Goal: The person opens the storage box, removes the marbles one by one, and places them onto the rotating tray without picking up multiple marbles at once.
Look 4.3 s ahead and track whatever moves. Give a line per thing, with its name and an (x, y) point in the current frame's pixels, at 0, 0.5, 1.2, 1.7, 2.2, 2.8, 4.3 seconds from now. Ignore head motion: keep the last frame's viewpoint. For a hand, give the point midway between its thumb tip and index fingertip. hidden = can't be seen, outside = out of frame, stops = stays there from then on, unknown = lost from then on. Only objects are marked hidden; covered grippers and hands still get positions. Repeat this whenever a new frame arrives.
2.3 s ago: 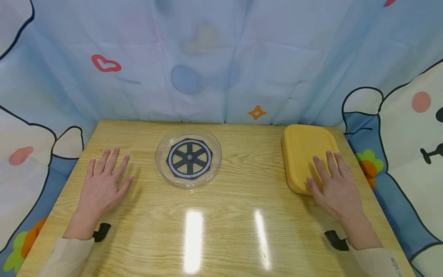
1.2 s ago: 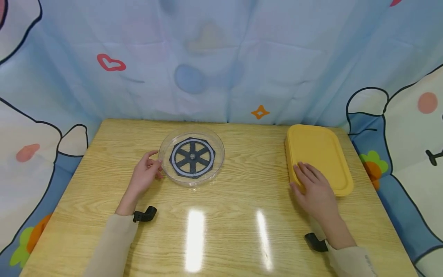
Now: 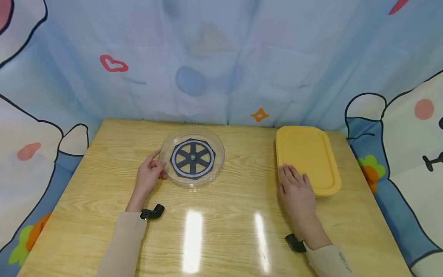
yellow storage box: (305, 165) (298, 165) (294, 165) (292, 165) (286, 164) stops
yellow box lid: (308, 160) (301, 160) (297, 160) (295, 160) (292, 160) (297, 150) (338, 164)
right hand: (290, 175) (284, 174) (281, 173) (281, 172) (279, 173) (299, 162) (377, 172)

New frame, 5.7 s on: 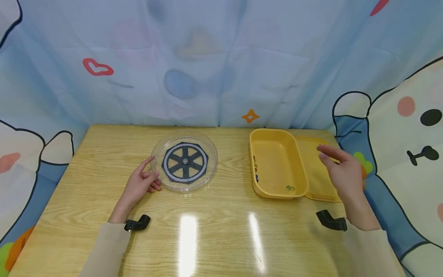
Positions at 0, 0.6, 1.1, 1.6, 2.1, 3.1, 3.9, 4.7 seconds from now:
red glass marble: (254, 157) (254, 157) (254, 157) (255, 158) (255, 158) (258, 149) (219, 145) (196, 159)
right hand: (329, 149) (285, 144) (269, 150) (264, 155) (265, 157) (269, 148) (231, 146) (209, 162)

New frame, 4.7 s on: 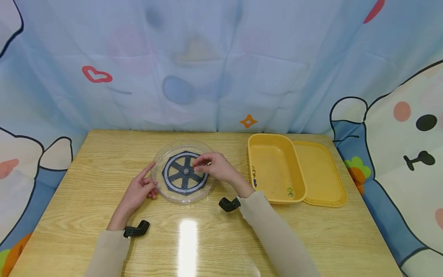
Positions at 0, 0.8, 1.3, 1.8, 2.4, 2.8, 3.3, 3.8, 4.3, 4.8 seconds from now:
red glass marble: (192, 165) (186, 199) stops
green glass marble: (253, 168) (253, 168) (253, 168) (253, 168) (253, 168) (253, 168) (254, 169) (255, 165) (256, 154) (240, 152)
right hand: (207, 167) (233, 150) (268, 144) (270, 151) (265, 163) (264, 164) (264, 166) (265, 161) (268, 153) (254, 150)

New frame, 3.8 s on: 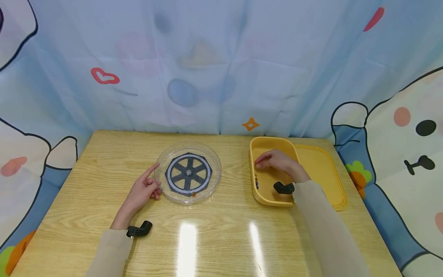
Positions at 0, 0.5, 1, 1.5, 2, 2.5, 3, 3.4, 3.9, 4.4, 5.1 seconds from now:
green glass marble: (257, 166) (259, 156) (244, 152) (218, 158) (208, 164) (180, 192) stops
right hand: (267, 164) (270, 156) (256, 152) (231, 159) (219, 166) (215, 169) (219, 166) (236, 156) (262, 152) (268, 161) (265, 173)

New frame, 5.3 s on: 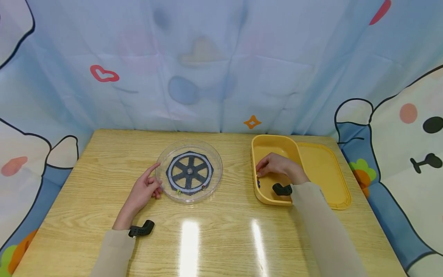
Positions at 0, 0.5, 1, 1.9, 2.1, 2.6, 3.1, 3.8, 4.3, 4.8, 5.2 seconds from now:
clear glass marble: (258, 175) (258, 173) (262, 162) (234, 163) (220, 170) (200, 178) (199, 178) (202, 190) stops
right hand: (268, 172) (268, 170) (273, 159) (246, 161) (232, 167) (213, 175) (213, 176) (227, 167) (257, 159) (276, 161) (273, 171)

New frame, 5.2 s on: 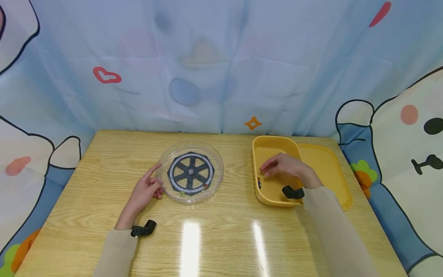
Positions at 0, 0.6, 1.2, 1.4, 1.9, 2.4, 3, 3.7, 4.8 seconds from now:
dark glass marble: (259, 179) (259, 180) (259, 178) (260, 176) (258, 162) (239, 161) (210, 173) (202, 174) hidden
right hand: (273, 172) (269, 177) (270, 176) (270, 173) (269, 162) (250, 161) (224, 173) (216, 175) (268, 156)

